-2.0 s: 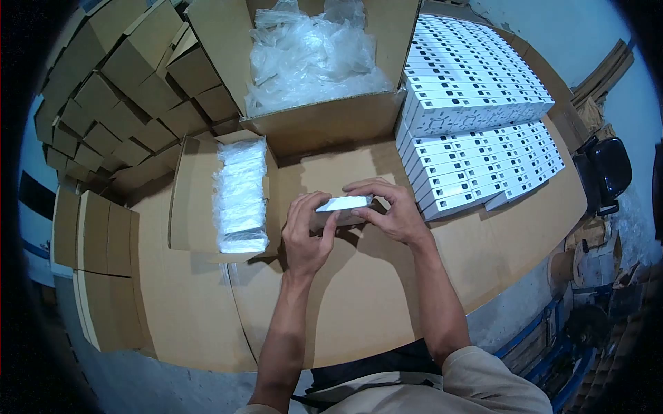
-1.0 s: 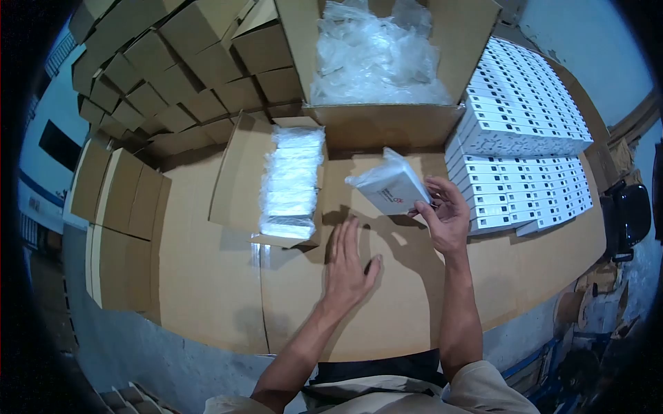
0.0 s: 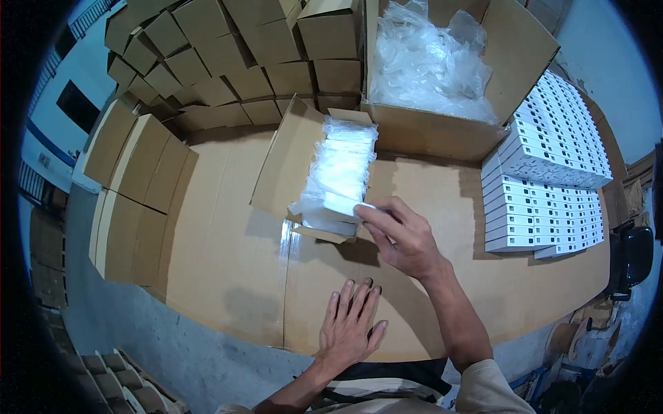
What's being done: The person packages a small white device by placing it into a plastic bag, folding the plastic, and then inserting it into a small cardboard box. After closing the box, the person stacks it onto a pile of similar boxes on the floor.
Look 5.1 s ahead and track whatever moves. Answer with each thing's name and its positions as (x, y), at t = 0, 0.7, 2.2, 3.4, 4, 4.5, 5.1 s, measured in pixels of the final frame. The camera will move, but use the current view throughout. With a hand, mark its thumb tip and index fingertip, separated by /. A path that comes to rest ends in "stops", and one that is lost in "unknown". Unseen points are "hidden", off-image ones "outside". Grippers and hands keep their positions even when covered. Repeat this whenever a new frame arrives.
small white product box: (340, 210) (320, 208) (327, 217) (360, 277) (359, 276) hidden hidden
clear plastic bag: (327, 210) (312, 205) (325, 215) (361, 274) (360, 273) hidden hidden
small brown cardboard carton: (321, 174) (321, 174) (326, 172) (395, 260) (393, 260) (400, 273) (402, 279)
left hand: (384, 324)/(376, 290) (385, 324)/(375, 289) (357, 218)/(292, 208) (361, 309)/(342, 224) (359, 306)/(334, 243) (364, 310)/(348, 270) (363, 313)/(356, 254)
right hand: (370, 229)/(358, 208) (355, 254)/(333, 210) (441, 337)/(461, 298) (425, 323)/(462, 272) (426, 302)/(460, 285) (426, 310)/(452, 296) (410, 323)/(420, 314)

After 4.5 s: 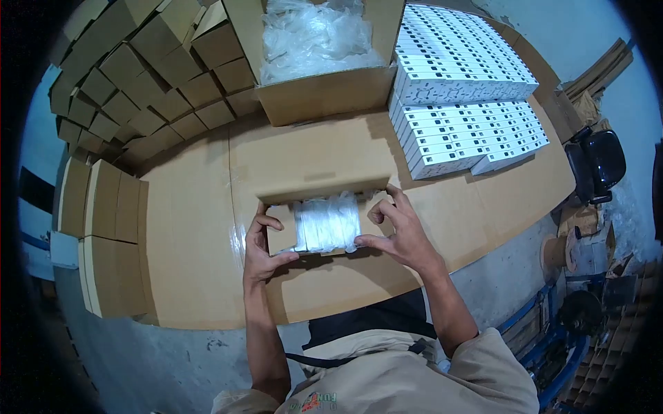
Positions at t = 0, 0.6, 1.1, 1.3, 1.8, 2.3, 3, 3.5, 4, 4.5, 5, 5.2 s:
small brown cardboard carton: (326, 216) (327, 222) (329, 224) (329, 224) (332, 224) (329, 226) (330, 224) (330, 223) (330, 221) (327, 222) (285, 195) (192, 170)
left hand: (301, 256)/(277, 226) (296, 256)/(277, 208) (286, 261)/(275, 234) (291, 259)/(279, 240) (290, 258)/(280, 242) (328, 261)/(309, 251) (326, 260)/(319, 254) (323, 254)/(318, 250) (316, 254)/(303, 248) (307, 259)/(283, 227) (277, 239)/(238, 209) (203, 217)/(162, 200)
right hand: (358, 242)/(378, 221) (349, 259)/(352, 246) (346, 261)/(350, 251) (360, 258)/(363, 248) (380, 240)/(385, 232) (345, 261)/(343, 253) (342, 262)/(341, 258) (339, 254)/(343, 249) (375, 246)/(380, 245) (398, 242)/(398, 224) (423, 233)/(421, 214) (419, 232)/(418, 213)

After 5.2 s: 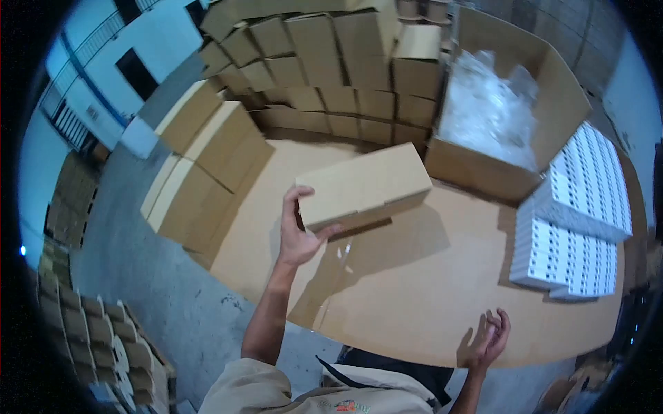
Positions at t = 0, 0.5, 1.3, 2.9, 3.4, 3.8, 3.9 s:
small brown cardboard carton: (363, 188) (205, 107) (200, 115) (153, 117) stops
left hand: (344, 229)/(309, 190) (202, 135)/(173, 125) (191, 134)/(168, 132) unknown
right hand: (492, 326)/(500, 311) (478, 328)/(498, 310) (479, 326)/(497, 312) unknown

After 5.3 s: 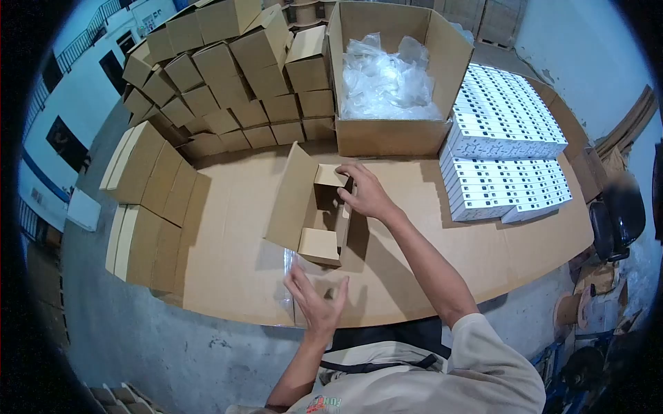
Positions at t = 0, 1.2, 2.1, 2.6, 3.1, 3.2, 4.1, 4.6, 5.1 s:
small brown cardboard carton: (315, 209) (321, 211) (322, 176) (332, 172) stops
small white product box: (511, 216) (511, 216) (511, 216) (511, 216) (511, 216) (516, 218) (512, 242) (440, 218) (401, 175)
left hand: (344, 284)/(300, 262) (342, 277)/(298, 259) (348, 221)/(311, 211) (388, 249)/(384, 230) (395, 190)/(391, 178) (393, 190)/(391, 178) (398, 191)/(394, 179) (394, 185)/(393, 178) (383, 171)/(385, 168)
right hand: (341, 191)/(340, 171) (339, 209)/(351, 192) (387, 215)/(389, 210) (416, 217)/(419, 201) (521, 227)/(529, 208) (523, 232)/(530, 210) (521, 246)/(526, 232) (449, 220)/(454, 205) (408, 185)/(409, 172)

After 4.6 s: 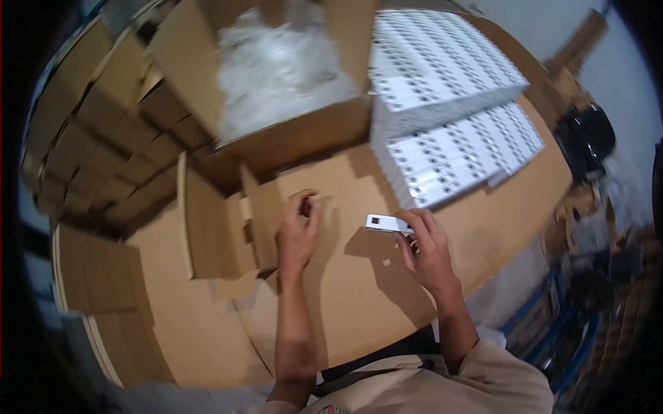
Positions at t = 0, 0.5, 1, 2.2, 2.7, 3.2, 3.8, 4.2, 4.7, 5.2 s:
small white product box: (388, 224) (325, 182) (321, 187) stops
clear plastic bag: hidden hidden hidden (304, 21) (310, 18) outside outside (300, 128) (338, 233) (348, 238)
left hand: (316, 205)/(313, 194) (297, 191)/(299, 185) (303, 204)/(294, 188) (272, 41)/(265, 34) (303, 29)/(287, 24) outside outside/(262, 1) (282, 143)/(280, 141) (325, 239)/(315, 240) (329, 231)/(325, 238)
right hand: (400, 235)/(402, 216) (334, 201)/(329, 185) (339, 194)/(344, 175) (355, 188)/(356, 166) (352, 190)/(355, 166) (352, 189)/(354, 167) (355, 188)/(355, 166) (365, 194)/(366, 182) (358, 220)/(361, 220) (374, 202)/(372, 211)

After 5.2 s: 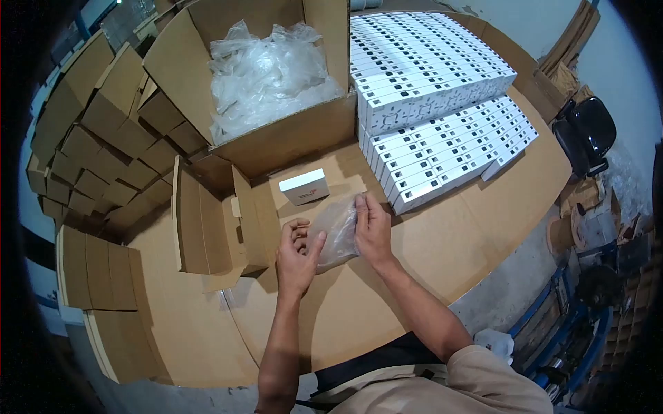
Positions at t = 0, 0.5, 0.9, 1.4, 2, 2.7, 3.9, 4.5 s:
small white product box: (305, 187) (305, 187) (305, 187) (305, 187) (305, 187) (305, 187) (305, 187) (309, 162)
clear plastic bag: (335, 234) (318, 240) (321, 229) (326, 233) (322, 235) (325, 239) (319, 229) (315, 228)
left hand: (315, 226)/(312, 234) (281, 215)/(294, 227) (303, 223)/(307, 229) (323, 233)/(313, 222) stops
right hand: (359, 197)/(358, 207) (336, 212)/(340, 214) (341, 210)/(347, 215) (354, 209)/(358, 197) (335, 215)/(337, 210) (342, 228)/(339, 219) (334, 171)/(327, 160) (334, 169)/(341, 157)

